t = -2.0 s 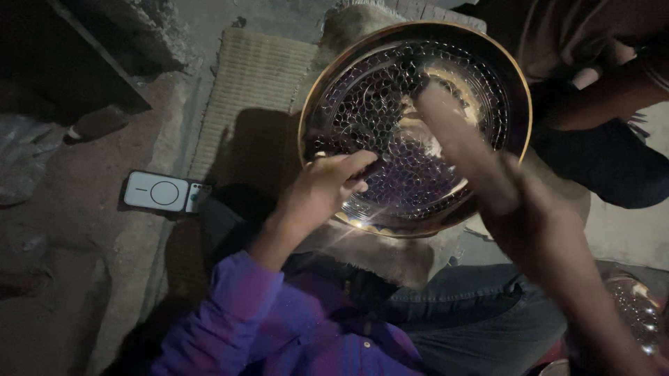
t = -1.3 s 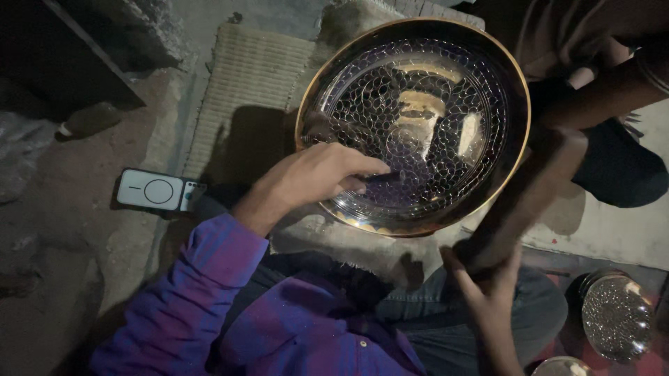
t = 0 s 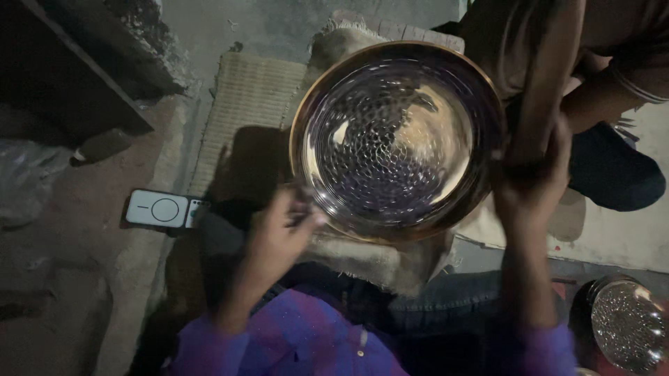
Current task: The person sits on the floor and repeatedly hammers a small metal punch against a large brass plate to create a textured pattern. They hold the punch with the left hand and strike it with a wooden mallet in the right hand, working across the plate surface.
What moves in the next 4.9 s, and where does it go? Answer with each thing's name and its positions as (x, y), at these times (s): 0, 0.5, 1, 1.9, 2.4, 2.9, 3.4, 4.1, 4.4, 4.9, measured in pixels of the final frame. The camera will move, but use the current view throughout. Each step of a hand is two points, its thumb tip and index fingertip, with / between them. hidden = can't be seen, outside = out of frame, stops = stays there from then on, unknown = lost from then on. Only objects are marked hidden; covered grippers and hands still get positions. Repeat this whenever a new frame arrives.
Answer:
small dark metal punch: (300, 212) (419, 217) (426, 225) (432, 245) (426, 246) (421, 245) (417, 243) (338, 208) (359, 196) (355, 198)
wooden stick mallet: (541, 99) (532, 229) (516, 280) (509, 323) (499, 323) (475, 309) (472, 311) (489, 200) (482, 205) (461, 157)
left hand: (322, 218)/(310, 193) (409, 229)/(431, 210) (413, 236)/(444, 217) (405, 248)/(440, 240) (401, 251)/(434, 243) (397, 247)/(430, 241) (391, 243)/(420, 240) (361, 215)/(348, 194) (371, 205)/(358, 179) (373, 205)/(357, 184)
right hand: (490, 150)/(547, 113) (499, 279)/(536, 238) (496, 320)/(535, 285) (467, 346)/(521, 322) (459, 349)/(509, 321) (452, 347)/(489, 313) (451, 357)/(482, 308) (451, 239)/(482, 214) (468, 247)/(493, 205) (480, 197)/(486, 149)

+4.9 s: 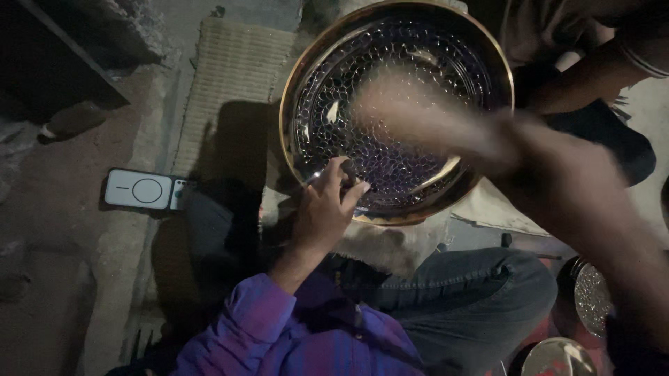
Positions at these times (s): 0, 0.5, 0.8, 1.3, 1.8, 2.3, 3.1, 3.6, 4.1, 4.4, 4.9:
small dark metal punch: (348, 176) (361, 164) (380, 178) (384, 175) (343, 173) (348, 174) (378, 176) (363, 172) (343, 169) (342, 176) (370, 174)
wooden stick mallet: (460, 133) (479, 168) (473, 190) (472, 182) (478, 168) (460, 133) (474, 181) (474, 164) (480, 167) (464, 155) (467, 186)
left hand: (366, 184)/(350, 162) (375, 179)/(367, 158) (379, 195)/(394, 166) (378, 193)/(395, 169) (360, 182)/(344, 157) (363, 183)/(350, 158) (374, 193)/(391, 162) (370, 185)/(376, 150) (355, 180)/(342, 155) (355, 181)/(343, 160) (370, 185)/(387, 161)
right hand: (479, 174)/(487, 123) (512, 196)/(512, 154) (495, 226)/(504, 191) (478, 215)/(495, 173) (501, 176)/(480, 145) (478, 173)/(478, 124) (470, 230)/(491, 189) (466, 207)/(478, 153) (496, 168)/(471, 132) (476, 173)/(465, 120) (489, 227)/(494, 180)

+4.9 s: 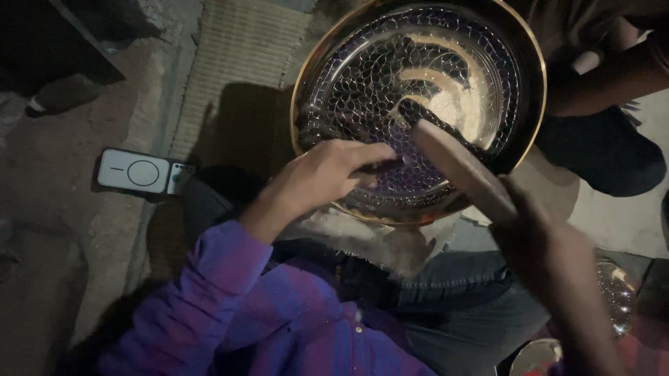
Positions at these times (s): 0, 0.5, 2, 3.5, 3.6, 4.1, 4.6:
small dark metal punch: (380, 167) (385, 168) (375, 166) (422, 208) (419, 215) (421, 205) (415, 201)
wooden stick mallet: (478, 185) (525, 171) (467, 182) (470, 266) (493, 286) (485, 285) (497, 272)
left hand: (380, 179)/(399, 155) (379, 186)/(400, 156) (372, 176)/(387, 146) (394, 217)/(429, 203) (391, 222)/(426, 211) (394, 214)/(429, 201) (391, 208)/(423, 195)
right hand: (497, 229)/(507, 181) (471, 222)/(502, 178) (482, 213)/(501, 165) (463, 310)/(507, 276) (456, 316)/(498, 281) (444, 320)/(487, 292) (460, 307)/(495, 263)

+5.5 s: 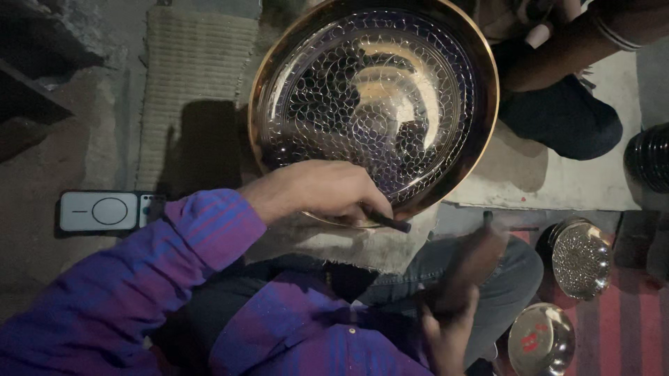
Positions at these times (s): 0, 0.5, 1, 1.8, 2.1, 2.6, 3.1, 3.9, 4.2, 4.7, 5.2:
small dark metal punch: (389, 221) (385, 205) (347, 171) (362, 175) (360, 176) (384, 187) (399, 215) (374, 184) (376, 186) (394, 218) (393, 203)
wooden stick mallet: (467, 274) (441, 256) (457, 180) (493, 142) (538, 157) (458, 222) (444, 261) (490, 208) (459, 209) (441, 270) (502, 259)
left hand: (359, 224)/(390, 217) (361, 211)/(392, 196) (355, 186)/(357, 159) (370, 191)/(383, 159) (374, 194)/(380, 158) (378, 207)/(401, 179) (376, 222)/(407, 208) (375, 200)/(394, 169) (374, 205)/(393, 174) (367, 224)/(399, 212) (373, 214)/(402, 195)
right hand: (420, 304)/(459, 267) (428, 296)/(470, 260) (460, 226)/(470, 167) (468, 194)/(512, 141) (478, 217)/(513, 174) (466, 266)/(493, 217) (437, 299)/(478, 260) (459, 266)/(488, 211) (469, 264)/(486, 208) (432, 303)/(459, 265) (440, 291)/(484, 255)

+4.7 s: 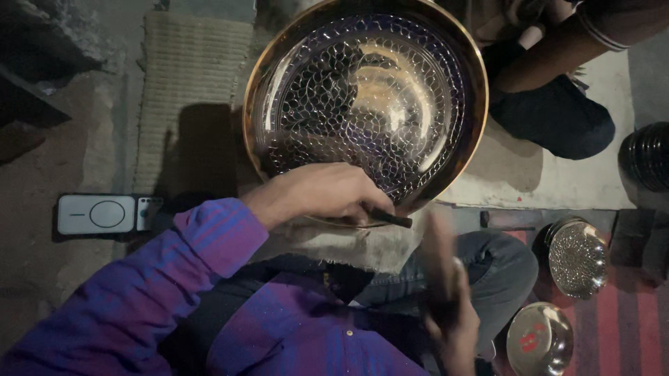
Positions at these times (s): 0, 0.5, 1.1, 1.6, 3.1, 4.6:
small dark metal punch: (390, 217) (389, 202) (362, 184) (386, 216) (373, 195) (360, 186)
wooden stick mallet: (439, 269) (498, 258) (481, 227) (465, 270) (451, 250) (449, 222)
left hand: (363, 224)/(395, 212) (370, 213)/(397, 195) (364, 202)/(380, 175) (360, 221)/(393, 208) (355, 210)/(383, 189) (354, 205)/(372, 179)
right hand: (430, 302)/(457, 265) (438, 291)/(480, 254) (465, 268)/(492, 214) (430, 311)/(466, 268) (436, 302)/(467, 251) (438, 268)/(461, 222)

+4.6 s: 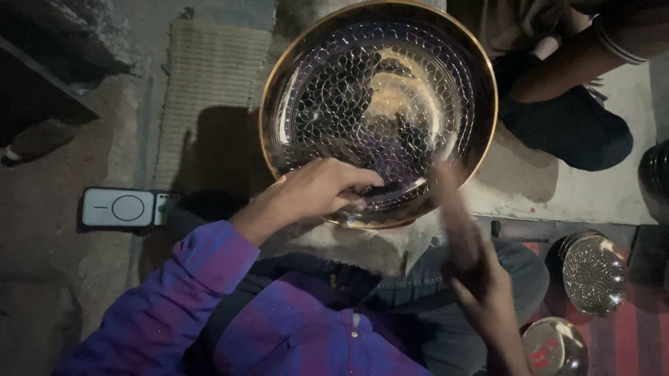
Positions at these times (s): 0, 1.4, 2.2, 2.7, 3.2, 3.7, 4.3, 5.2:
small dark metal punch: (371, 190) (382, 178) (419, 191) (425, 210) (422, 215) (418, 216) (414, 213) (377, 176)
wooden stick mallet: (460, 230) (534, 151) (519, 229) (509, 266) (488, 276) (466, 259) (492, 268) (469, 185)
left hand: (365, 209)/(383, 183) (394, 196)/(405, 168) (405, 205)/(430, 183) (401, 219)/(430, 207) (396, 223)/(429, 209) (391, 219)/(424, 212) (385, 220)/(418, 210) (390, 195)/(393, 158)
right hand: (448, 275)/(471, 230) (474, 209)/(515, 180) (485, 270)/(513, 237) (464, 290)/(499, 270) (458, 301)/(494, 276) (450, 306)/(479, 267) (454, 295)/(496, 265) (450, 234)/(473, 193)

